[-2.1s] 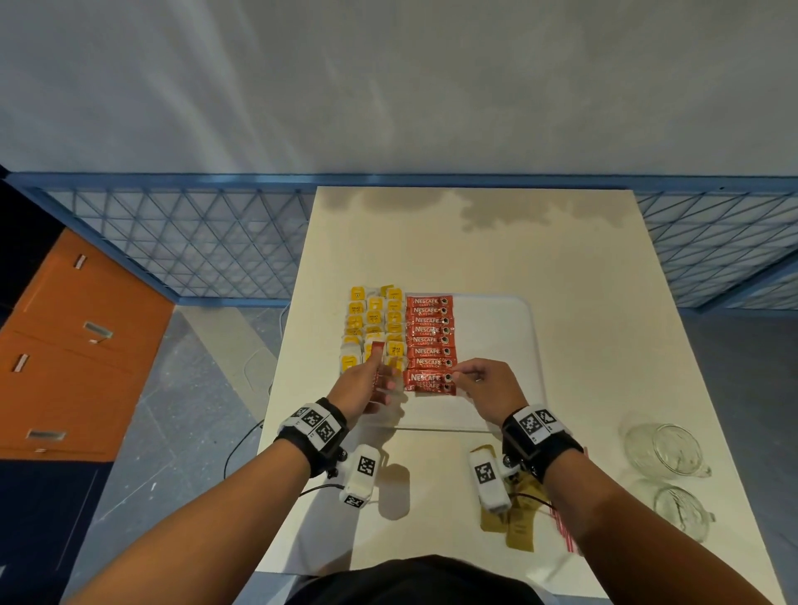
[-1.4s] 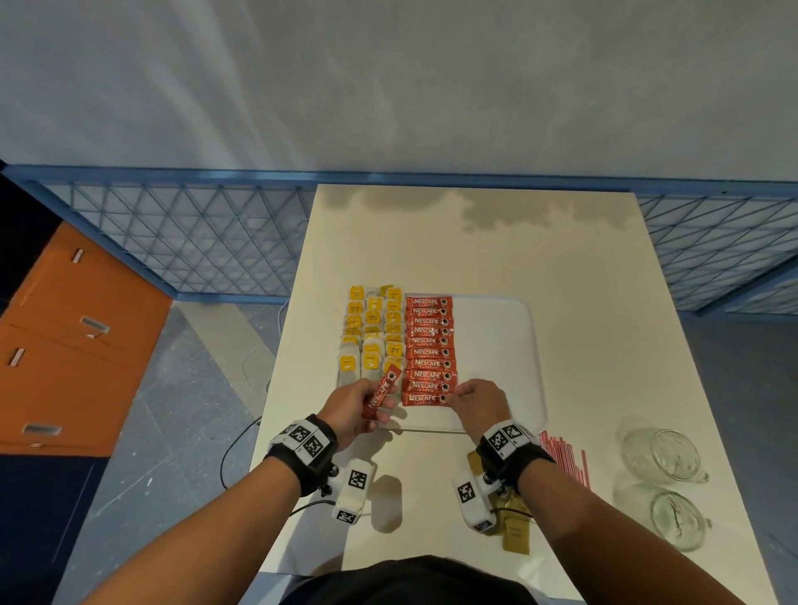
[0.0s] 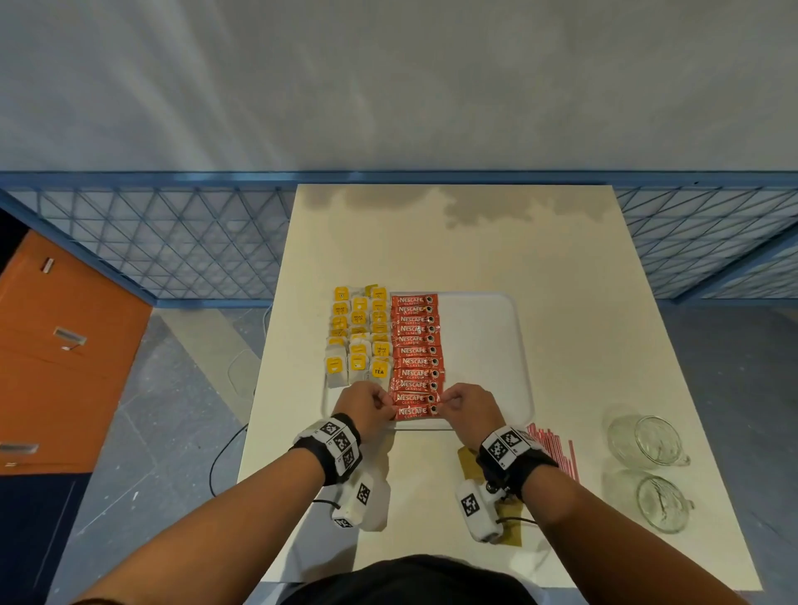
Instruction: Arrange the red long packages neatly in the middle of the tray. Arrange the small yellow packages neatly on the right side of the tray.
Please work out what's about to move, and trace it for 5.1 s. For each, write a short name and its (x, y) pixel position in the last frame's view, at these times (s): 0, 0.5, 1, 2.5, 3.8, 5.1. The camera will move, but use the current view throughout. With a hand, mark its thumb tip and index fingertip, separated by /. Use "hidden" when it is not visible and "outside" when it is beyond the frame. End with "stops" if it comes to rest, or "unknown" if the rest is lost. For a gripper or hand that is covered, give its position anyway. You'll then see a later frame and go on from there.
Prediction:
bunch of small yellow packets: (496, 496) (496, 496) (496, 496) (492, 483) (506, 444) (447, 345)
left hand: (393, 410)/(391, 414) (394, 410)/(389, 411) (425, 433)/(418, 428) (479, 486)/(472, 472) (484, 440)/(502, 424) (447, 349)/(446, 341)
right hand: (438, 407)/(440, 405) (441, 405)/(446, 407) (479, 427)/(478, 415) (496, 486)/(494, 469) (493, 436)/(500, 415) (462, 342)/(454, 330)

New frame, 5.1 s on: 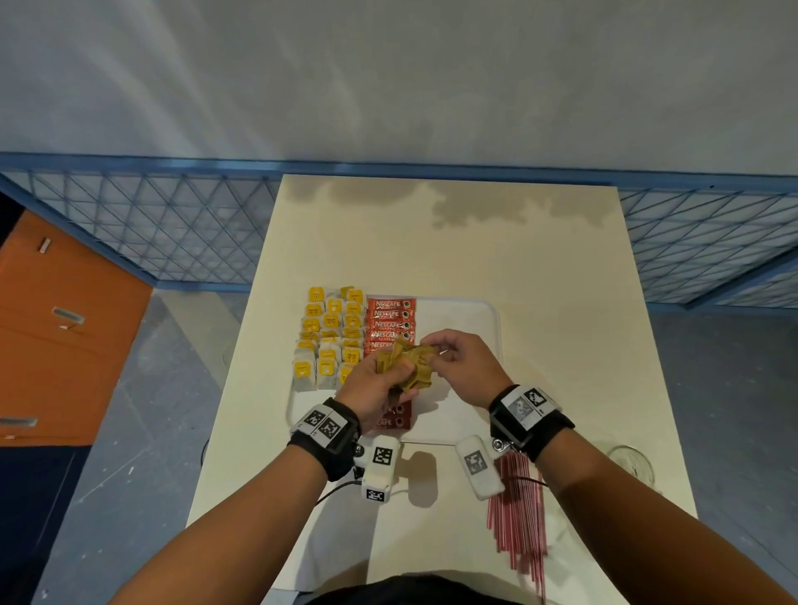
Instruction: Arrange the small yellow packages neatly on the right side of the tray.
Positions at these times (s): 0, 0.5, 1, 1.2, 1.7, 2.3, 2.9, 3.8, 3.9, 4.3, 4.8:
bunch of small yellow packets: (405, 363) (392, 341) (373, 339) (372, 341) (375, 341) stops
small yellow packet: hidden hidden hidden hidden hidden hidden (418, 338) (447, 311) stops
left hand: (411, 363)/(412, 354) (396, 343)/(394, 333) (376, 339)/(375, 329) (374, 343)/(372, 332) (374, 344)/(375, 333) (392, 337)/(389, 330) (396, 340)/(395, 329) (383, 330)/(380, 321) (382, 331)/(378, 322) (385, 335)/(383, 330) (387, 336)/(386, 330)
right hand: (428, 356)/(419, 345) (411, 340)/(416, 341) (437, 309)/(435, 316) (432, 310)/(433, 322) (427, 304)/(436, 316) (398, 346)/(408, 341) (425, 334)/(428, 336) (453, 307)/(454, 307) (452, 308)/(454, 307) (448, 309)/(458, 312) (436, 320)/(436, 311)

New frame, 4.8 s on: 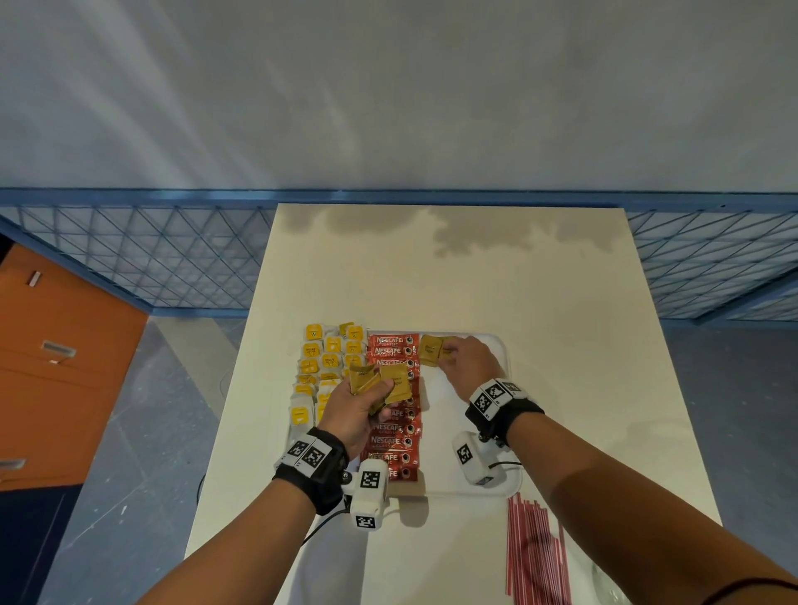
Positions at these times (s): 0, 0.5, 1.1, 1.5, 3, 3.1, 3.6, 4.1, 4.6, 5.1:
bunch of small yellow packets: (382, 383) (382, 384) (384, 376) (384, 381) (378, 394) (375, 395) (377, 401) (383, 382) (367, 360) (371, 360)
small yellow packet: hidden hidden hidden (408, 381) (428, 371) stops
small yellow packet: hidden hidden hidden hidden (399, 402) (398, 402) (405, 398) (434, 371) (450, 372) (448, 371)
left hand: (390, 381)/(389, 373) (390, 382)/(390, 374) (392, 377)/(391, 366) (401, 383)/(400, 375) (396, 391)/(393, 390) (397, 395)/(392, 389) (403, 400)/(395, 392) (403, 379)/(402, 379) (390, 366)/(380, 361) (383, 369)/(380, 380)
right hand: (441, 356)/(441, 346) (444, 355)/(436, 347) (430, 350)/(427, 354) (417, 380)/(415, 388) (406, 387)/(410, 414) (405, 399)/(404, 407) (410, 402)/(413, 387) (444, 369)/(448, 379) (460, 368)/(459, 381) (457, 365)/(461, 375)

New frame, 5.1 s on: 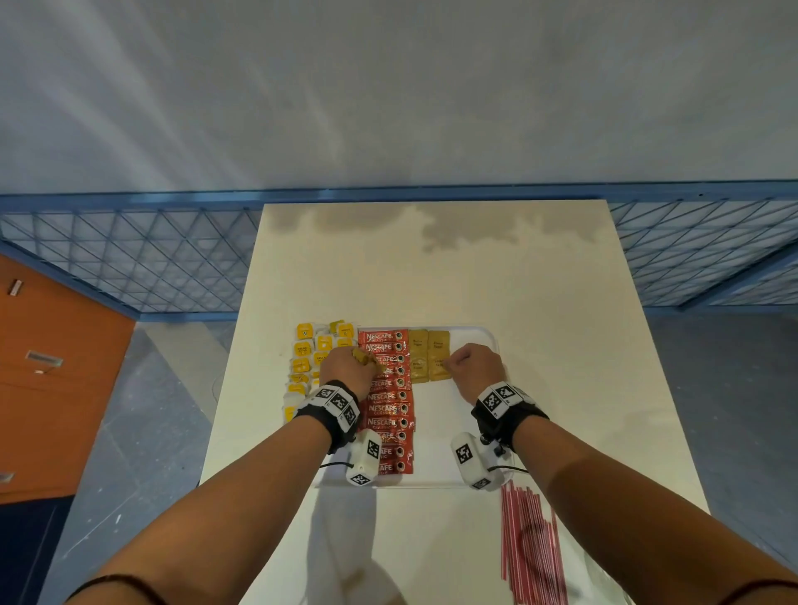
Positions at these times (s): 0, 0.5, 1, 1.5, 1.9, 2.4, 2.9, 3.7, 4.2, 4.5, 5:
bunch of small yellow packets: (363, 357) (370, 362) (365, 375) (367, 382) (370, 389) (378, 397) (366, 407) (374, 417) (375, 413) stops
small yellow packet: hidden hidden (402, 379) (408, 383) (409, 387) (410, 427) (422, 395) stops
left hand: (375, 365)/(372, 376) (379, 359)/(380, 370) (387, 369)/(389, 376) (396, 377)/(396, 375) (397, 390)/(398, 384) (404, 403)/(402, 395) (383, 410)/(382, 387) (383, 419)/(384, 398) (385, 416)/(386, 398) (391, 415)/(388, 397) (401, 412)/(396, 401)
right hand: (448, 359)/(452, 368) (414, 368)/(412, 367) (409, 376)/(406, 376) (422, 383)/(416, 379) (428, 378)/(417, 367) (418, 418)/(412, 421) (433, 392)/(434, 413) (414, 382)/(406, 359) (424, 379)/(417, 362) (411, 391)/(402, 398) (417, 423)/(413, 424)

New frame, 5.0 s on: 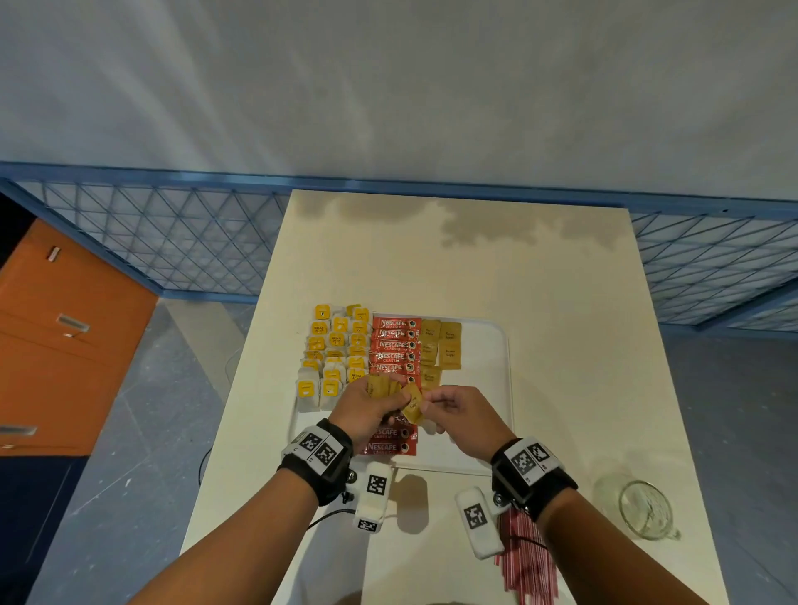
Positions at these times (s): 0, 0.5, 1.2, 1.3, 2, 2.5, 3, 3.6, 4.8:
bunch of small yellow packets: (384, 388) (389, 393) (396, 397) (400, 400) (398, 403) (389, 405) (388, 423) (391, 426) (391, 417)
small yellow packet: (413, 403) (451, 382) stops
small yellow packet: hidden hidden hidden hidden (416, 405) (420, 410) (432, 406) (431, 408) (428, 400)
left hand: (409, 394)/(406, 383) (404, 388)/(406, 377) (405, 387)/(414, 383) (402, 385)/(414, 384) (416, 410)/(415, 400) (409, 413)/(405, 401) (388, 424)/(399, 409) (385, 423)/(399, 408) (403, 421)/(406, 413)
right hand: (424, 406)/(420, 407) (457, 380)/(454, 384) (447, 383)/(452, 388) (439, 387)/(440, 392) (428, 403)/(422, 401) (433, 412)/(431, 418) (440, 408)/(438, 422) (440, 411)/(441, 423) (449, 415)/(449, 428)

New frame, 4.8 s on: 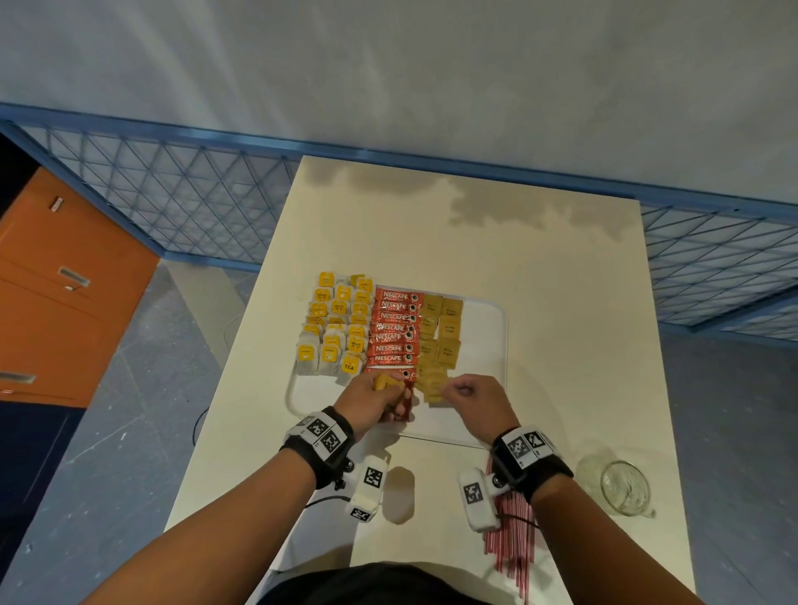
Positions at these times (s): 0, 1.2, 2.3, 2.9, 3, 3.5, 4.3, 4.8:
bunch of small yellow packets: (388, 384) (377, 383) (372, 391) (399, 385) (400, 391) (396, 404) (385, 409) hidden
small yellow packet: (436, 390) hidden hidden (447, 375) stops
small yellow packet: hidden hidden hidden (408, 385) (409, 387) (417, 411) (418, 402) (422, 394)
left hand: (400, 389)/(403, 382) (386, 390)/(389, 380) (380, 391)/(385, 386) (398, 399)/(412, 389) (402, 401)/(414, 395) (410, 414)/(410, 411) (386, 409)/(390, 402) (401, 399)/(408, 395)
right hand: (444, 387)/(444, 400) (419, 378)/(412, 371) (427, 382)/(420, 375) (416, 387)/(416, 379) (417, 392)/(417, 386) (431, 418)/(430, 430) (425, 410)/(436, 429) (412, 413)/(411, 427)

